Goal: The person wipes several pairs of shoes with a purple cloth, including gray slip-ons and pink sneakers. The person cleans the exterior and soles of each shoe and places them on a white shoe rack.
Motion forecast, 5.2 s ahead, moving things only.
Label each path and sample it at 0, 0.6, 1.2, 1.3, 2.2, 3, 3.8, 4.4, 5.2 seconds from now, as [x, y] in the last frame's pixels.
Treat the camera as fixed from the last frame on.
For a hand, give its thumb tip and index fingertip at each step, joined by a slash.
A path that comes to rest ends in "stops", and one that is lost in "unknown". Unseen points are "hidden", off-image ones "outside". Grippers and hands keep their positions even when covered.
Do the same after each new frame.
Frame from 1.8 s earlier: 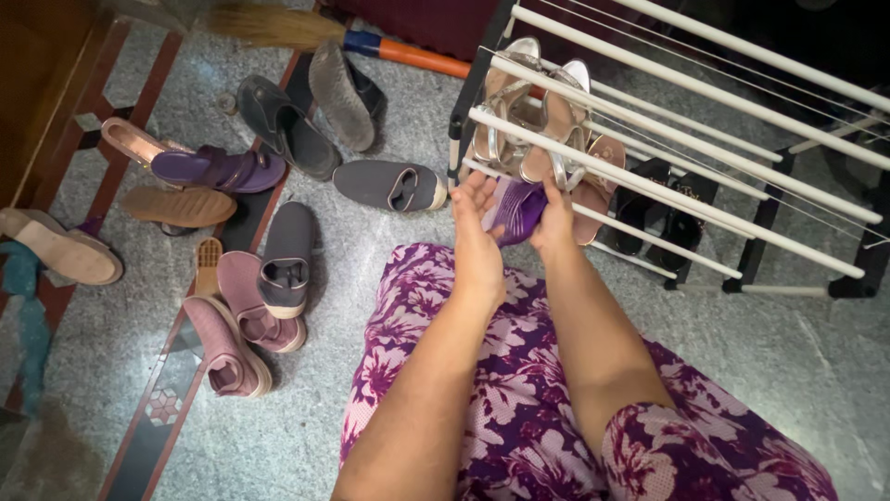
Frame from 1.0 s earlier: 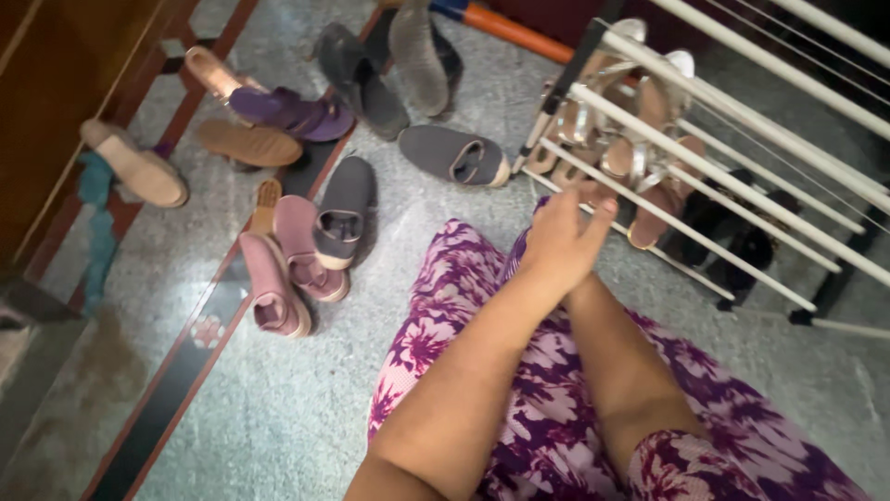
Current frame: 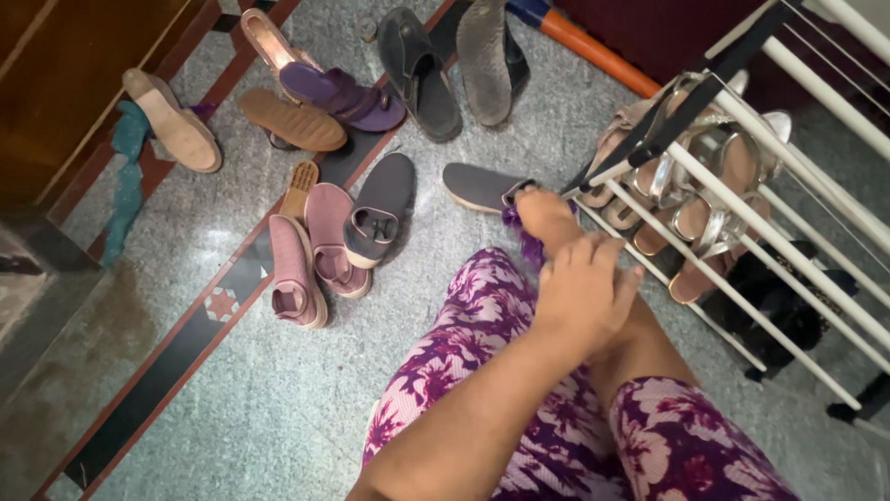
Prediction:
purple cloth: [524, 237] [699, 367] outside outside outside outside outside outside outside
gray slip-on shoe: [494, 191] [746, 218] [858, 406] outside outside outside outside [825, 360] [772, 321]
left hand: [637, 275]/[618, 239] [640, 258]/[587, 189] [795, 373]/[816, 385] [834, 422]/[839, 425] [853, 439]/[845, 419] [794, 360]/[840, 386] [800, 364]/[836, 396] [731, 316]/[774, 305] [672, 290]/[740, 258]
right hand: [529, 209]/[525, 201] [729, 357]/[769, 358] outside outside outside outside outside outside outside

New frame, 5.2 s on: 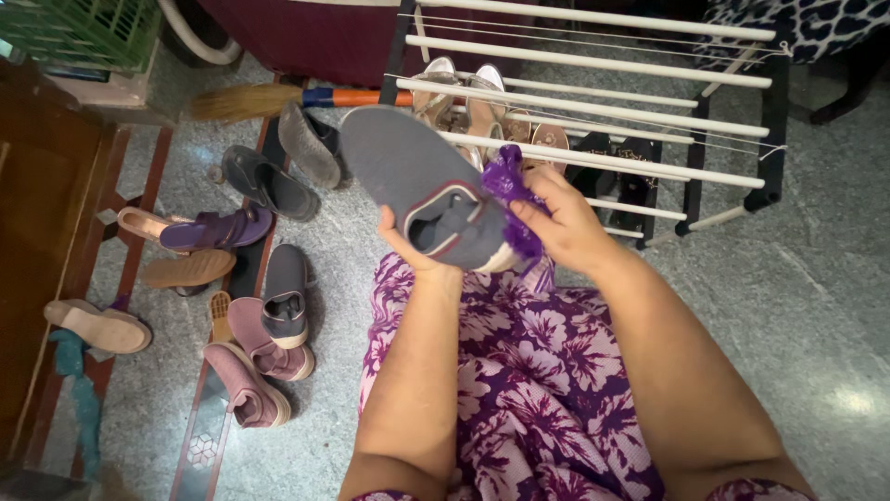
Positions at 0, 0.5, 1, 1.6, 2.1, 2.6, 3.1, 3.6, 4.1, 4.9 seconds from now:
purple cloth: [517, 206] [489, 210] [602, 150] [552, 139] [487, 172] [497, 240] [525, 201] [603, 235] [611, 197] [581, 182]
gray slip-on shoe: [426, 191] [431, 175] [533, 203] [558, 233] [485, 186] [452, 170] [534, 187] [535, 222] [525, 213] [500, 199]
left hand: [383, 208]/[424, 172] [404, 202]/[449, 173] [558, 233]/[501, 178] [562, 250]/[519, 185] [491, 203]/[453, 175] [452, 177]/[409, 161] [537, 232]/[483, 179] [528, 242]/[499, 173] [534, 254]/[473, 168] [493, 203]/[486, 179]
right hand: [515, 207]/[514, 194] [510, 242]/[489, 218] [618, 154]/[625, 135] [549, 176]/[551, 143] [512, 223]/[496, 192] [533, 254]/[515, 244] [525, 205]/[531, 194] [519, 213]/[516, 195] [623, 144]/[617, 134] [630, 148]/[625, 140]

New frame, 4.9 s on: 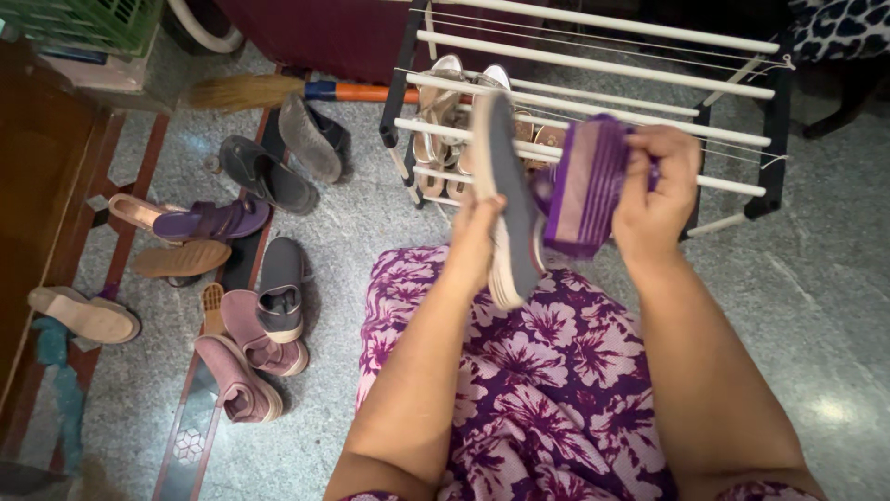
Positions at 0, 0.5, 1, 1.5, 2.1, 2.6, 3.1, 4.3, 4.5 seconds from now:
purple cloth: [590, 184] [513, 214] [556, 189] [535, 226] [510, 273] [527, 271] [547, 275] [576, 184] [524, 229]
gray slip-on shoe: [506, 199] [473, 188] [500, 192] [441, 171] [455, 174] [468, 180] [451, 182] [532, 213] [457, 183]
left hand: [500, 202]/[492, 178] [444, 196]/[472, 175] [472, 193]/[508, 179] [443, 179]/[438, 167] [429, 183]/[463, 166] [441, 188]/[470, 175] [419, 190]/[455, 175] [515, 225]/[512, 205] [446, 202]/[456, 183]
right hand: [641, 153]/[636, 144] [525, 233]/[518, 210] [563, 198]/[576, 185] [542, 216]/[556, 192] [507, 311]/[486, 216] [526, 284]/[522, 236] [553, 266]/[535, 248] [578, 201]/[570, 166] [552, 231]/[538, 231]

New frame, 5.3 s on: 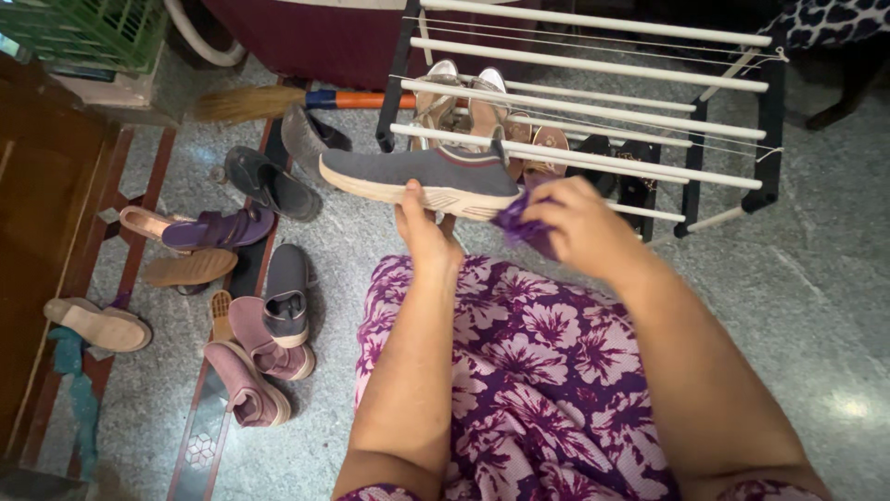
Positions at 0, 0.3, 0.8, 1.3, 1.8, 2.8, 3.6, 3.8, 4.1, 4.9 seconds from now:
purple cloth: [526, 220] [560, 190] [526, 223] [536, 176] [545, 191] [605, 140] [510, 245] [513, 248] [522, 276] [547, 303]
gray slip-on shoe: [421, 181] [435, 182] [412, 182] [509, 204] [441, 172] [525, 210] [412, 180] [444, 175] [476, 178] [496, 204]
left hand: [411, 186]/[409, 180] [419, 186]/[418, 182] [381, 189]/[403, 167] [471, 201]/[508, 192] [458, 184]/[395, 175] [530, 235]/[517, 213] [404, 184]/[400, 174] [444, 189]/[438, 173] [435, 195]/[428, 169] [482, 217]/[480, 187]
right hand: [544, 232]/[526, 219] [587, 201]/[564, 181] [553, 241]/[532, 233] [551, 207]/[536, 167] [555, 203]/[549, 178] [605, 152]/[617, 128] [512, 263]/[523, 213] [487, 278]/[509, 194] [522, 244]/[527, 212] [553, 247]/[544, 229]

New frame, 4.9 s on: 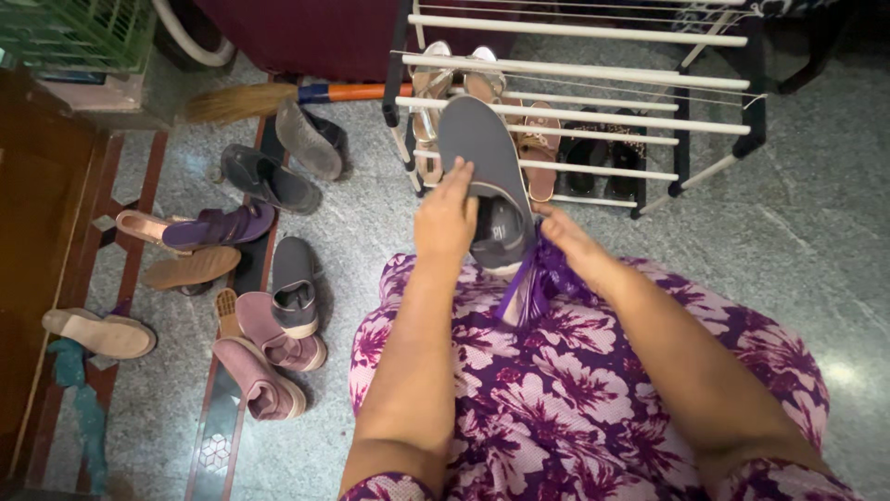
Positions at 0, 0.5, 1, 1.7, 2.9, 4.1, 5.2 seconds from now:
purple cloth: [541, 278] [542, 288] [563, 274] [574, 192] [365, 260] hidden [508, 296]
gray slip-on shoe: [485, 181] [513, 195] [541, 188] [568, 114] [565, 100] stops
gray slip-on shoe: [295, 287] [295, 287] [295, 287] [295, 287] [295, 287] [270, 270] [484, 254]
left hand: [472, 196]/[468, 166] [497, 196]/[485, 163] [521, 212]/[503, 180] [520, 233]/[503, 203] [309, 253]/[305, 248] [288, 290]/[281, 290] [457, 364]/[444, 346]
right hand: [544, 222]/[534, 206] [535, 237]/[532, 219] [564, 227]/[558, 211] [584, 149]/[584, 142] [363, 233]/[398, 206] [349, 329]/[348, 326] [519, 276]/[480, 218]

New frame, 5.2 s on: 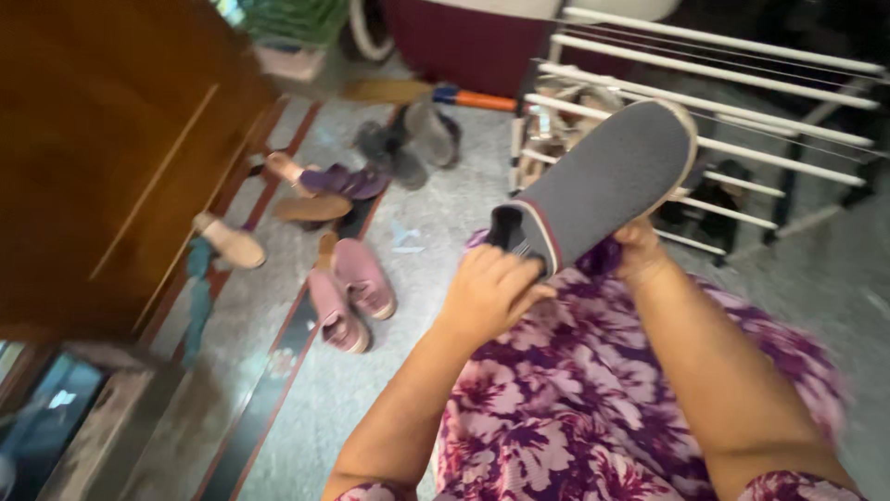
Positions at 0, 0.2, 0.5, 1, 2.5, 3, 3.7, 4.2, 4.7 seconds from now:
purple cloth: [595, 259] [687, 242] [706, 227] [716, 122] [596, 150] [708, 111] [570, 195] [666, 140] [585, 193]
gray slip-on shoe: [595, 191] [700, 172] [706, 166] [623, 160] [624, 135] [626, 136] [543, 108] [624, 127] [547, 136]
left hand: [542, 291]/[535, 272] [644, 232]/[631, 229] [647, 185]/[657, 167] [596, 153]/[609, 152] [532, 160]/[597, 148] [533, 144]/[603, 130] [486, 138]/[532, 120] [545, 128]/[601, 117] [534, 137]/[540, 133]
right hand: [611, 238]/[584, 188] [716, 215]/[695, 160] [728, 192]/[704, 154] [718, 124]/[728, 106] [597, 164]/[596, 137] [720, 120]/[736, 91] [567, 196]/[574, 178] [673, 125]/[697, 102] [582, 187]/[584, 167]

